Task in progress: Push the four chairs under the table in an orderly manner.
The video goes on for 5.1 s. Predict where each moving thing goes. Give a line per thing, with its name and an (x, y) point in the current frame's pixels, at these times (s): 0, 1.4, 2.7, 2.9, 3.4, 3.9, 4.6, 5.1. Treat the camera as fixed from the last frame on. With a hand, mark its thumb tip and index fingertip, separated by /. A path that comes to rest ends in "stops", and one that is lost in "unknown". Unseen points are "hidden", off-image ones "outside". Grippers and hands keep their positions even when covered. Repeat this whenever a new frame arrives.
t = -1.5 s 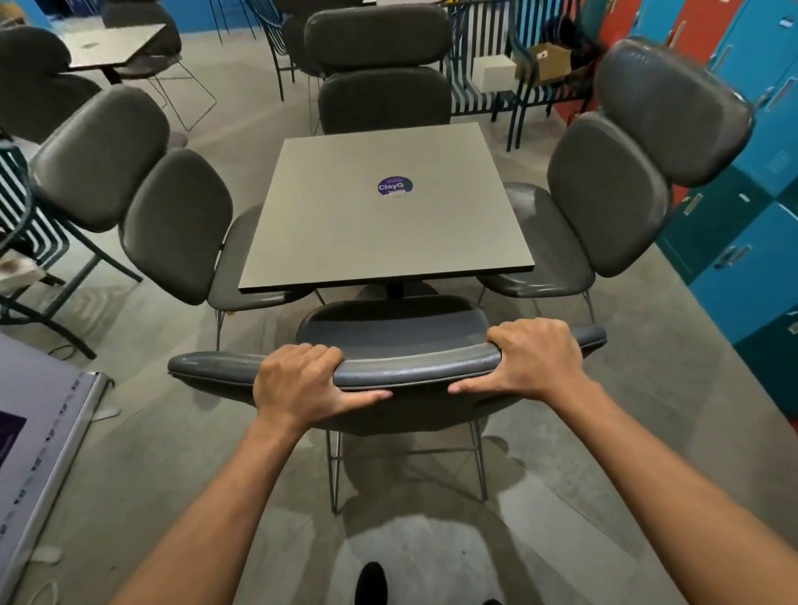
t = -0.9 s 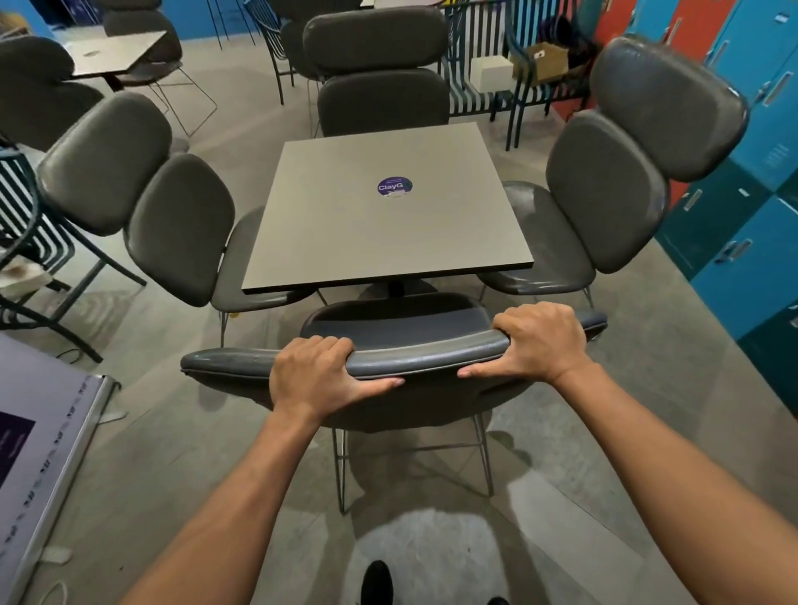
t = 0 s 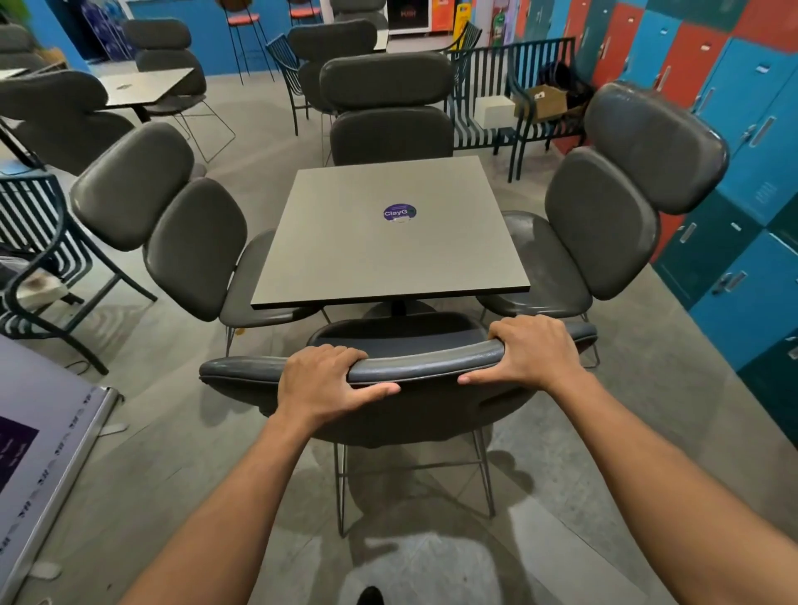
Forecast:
gray padded chair: (401, 392) (386, 381) (453, 397) stops
left hand: (394, 382)/(364, 361) (288, 332)/(279, 358) (258, 365)/(263, 349) (221, 379)/(223, 358) (128, 413)/(110, 380) (28, 408)/outside (27, 325)/(9, 297) (32, 247)/(21, 224)
right hand: (460, 375)/(498, 347) (446, 369)/(490, 351) (308, 397)/(319, 362) (260, 400)/(269, 362) (166, 409)/(174, 350) (66, 396)/(94, 337) (63, 305)/(89, 274) (44, 223)/(70, 203)

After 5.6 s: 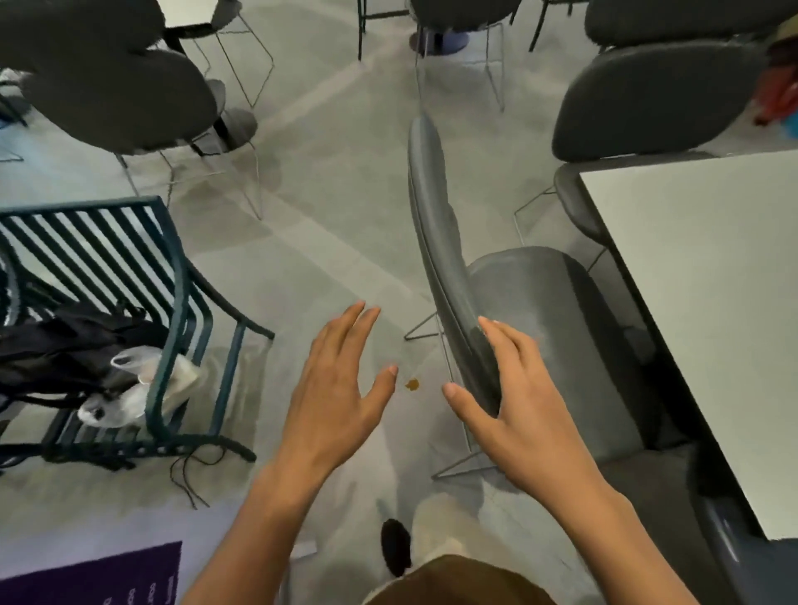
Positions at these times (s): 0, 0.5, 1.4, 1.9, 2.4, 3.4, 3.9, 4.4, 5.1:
gray padded chair: (486, 318) (486, 318) (486, 318) (492, 309) (497, 321) (497, 317) (492, 314) (464, 299) (486, 312)
left hand: (391, 363)/(371, 303) (413, 198)/(416, 155) (446, 155)/(463, 159) (449, 176)/(416, 185) (446, 178)/(423, 190) (425, 200)/(425, 186) (409, 195)/(419, 185) (385, 182)/(410, 165) (413, 193)/(431, 167)
right hand: (446, 382)/(483, 311) (409, 246)/(458, 211) (401, 208)/(475, 217) (433, 285)/(497, 320) (418, 287)/(479, 326) (429, 283)/(482, 326) (424, 281)/(467, 322) (383, 243)/(411, 290) (425, 260)/(471, 315)

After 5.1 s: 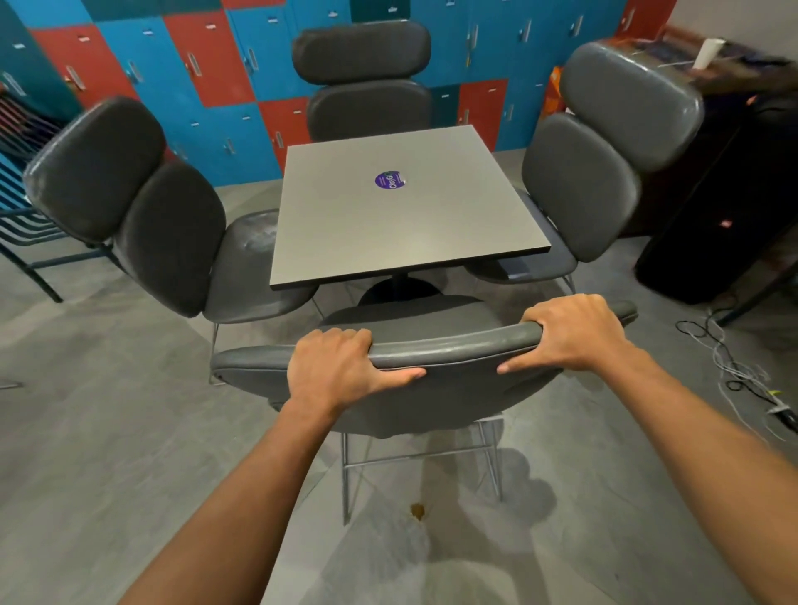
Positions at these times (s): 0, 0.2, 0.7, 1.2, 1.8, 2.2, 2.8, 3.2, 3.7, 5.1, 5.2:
gray padded chair: (421, 377) (432, 381) (455, 385) (449, 386) (446, 423) (433, 407) (433, 356) (430, 375) (440, 362) (424, 380) (420, 382)
left hand: (422, 370)/(357, 364) (430, 373)/(362, 369) (447, 373)/(378, 371) (443, 375)/(375, 371) (443, 417)/(368, 414) (451, 395)/(378, 394) (441, 344)/(375, 346) (415, 365)/(349, 366) (395, 359)/(346, 343) (392, 376)/(340, 364) (391, 376)/(345, 362)
right hand: (498, 363)/(534, 332) (505, 365)/(538, 331) (521, 365)/(549, 331) (520, 365)/(545, 332) (517, 403)/(547, 364) (523, 378)/(546, 338) (505, 333)/(528, 306) (487, 360)/(515, 327) (498, 344)/(525, 313) (489, 357)/(508, 321) (483, 361)/(498, 319)

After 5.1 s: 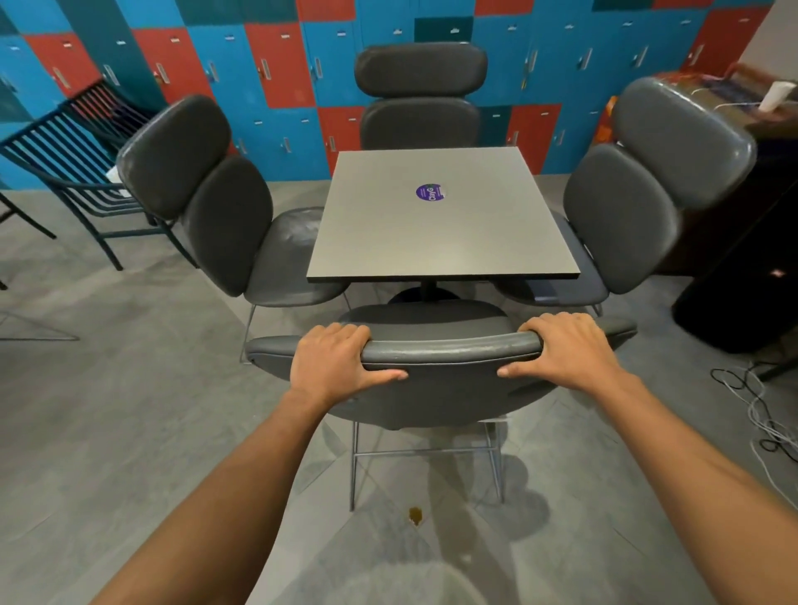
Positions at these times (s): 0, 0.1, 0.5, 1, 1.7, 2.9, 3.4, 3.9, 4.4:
gray padded chair: (433, 377) (432, 376) (339, 321) stops
left hand: (404, 369)/(360, 352) (403, 369)/(364, 351) (316, 397)/(313, 349) (146, 394)/(134, 349) (85, 280)/(67, 249) (92, 165)/(90, 141) (146, 118)/(152, 98) (170, 112)/(184, 99) (168, 112)/(177, 125)
right hand: (495, 365)/(520, 336) (489, 367)/(510, 333) (375, 371)/(394, 333) (202, 368)/(221, 327) (132, 255)/(160, 229) (93, 146)/(119, 128) (133, 107)/(162, 98) (139, 100)/(167, 99) (139, 134)/(164, 145)

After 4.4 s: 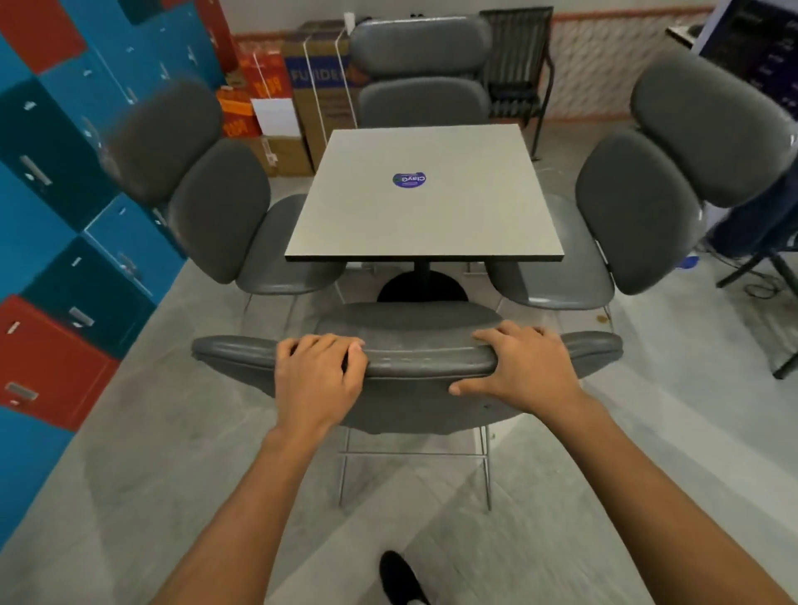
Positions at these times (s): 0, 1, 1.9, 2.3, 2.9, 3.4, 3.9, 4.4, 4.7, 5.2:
gray padded chair: (414, 380) (427, 353) (419, 359) (395, 370) (390, 380) (406, 362) (413, 357) stops
left hand: (351, 344)/(358, 354) (397, 300)/(383, 335) (315, 296)/(305, 327) (262, 307)/(254, 333) (255, 311)/(247, 339) (291, 291)/(280, 320) (305, 293)/(296, 322) (304, 294)/(292, 323) (299, 287)/(287, 314) (294, 291)/(285, 321)
right hand: (447, 383)/(471, 333) (490, 334)/(521, 306) (484, 344)/(526, 319) (431, 373)/(489, 357) (414, 392)/(474, 377) (460, 340)/(502, 320) (473, 338)/(516, 320) (473, 346)/(515, 325) (462, 337)/(510, 322) (461, 342)/(502, 318)

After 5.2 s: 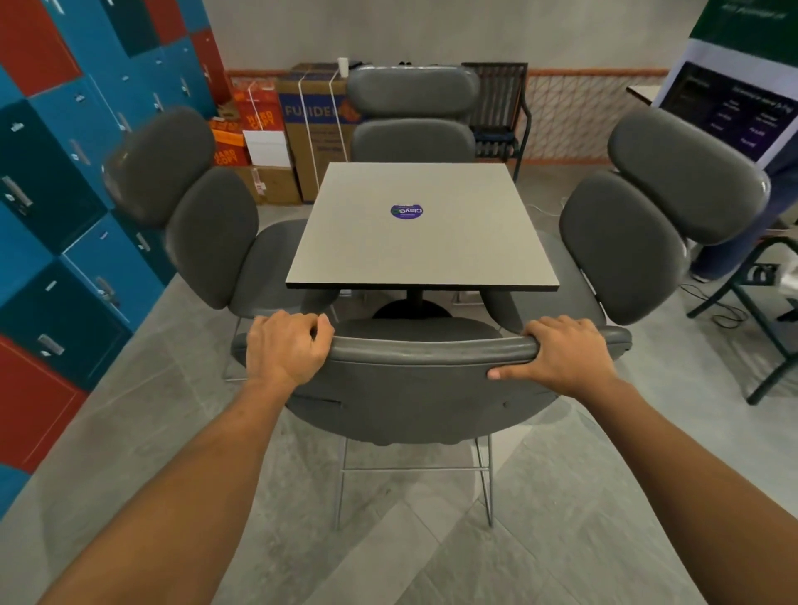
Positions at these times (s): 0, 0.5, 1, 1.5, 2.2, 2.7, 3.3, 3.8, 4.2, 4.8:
gray padded chair: (418, 384) (445, 381) stops
gray padded chair: (212, 237) (212, 237) (212, 237) (212, 237) (212, 237) (212, 237) (212, 237) (212, 237) (212, 237) (222, 223)
left hand: (321, 318)/(308, 349) (316, 355)/(315, 336) (201, 392)/(193, 343) (71, 381)/(51, 340) (56, 273)/(39, 252) (50, 207)/(41, 187) (103, 146)/(104, 129) (162, 115)/(172, 104) (172, 113)/(188, 119) (163, 113)/(165, 128)
right hand: (492, 369)/(525, 345) (433, 391)/(461, 342) (254, 381)/(276, 346) (108, 367)/(129, 327) (85, 253)/(105, 231) (64, 190)/(91, 170) (100, 145)/(136, 137) (133, 116)/(171, 122) (123, 119)/(163, 134) (112, 150)/(125, 168)

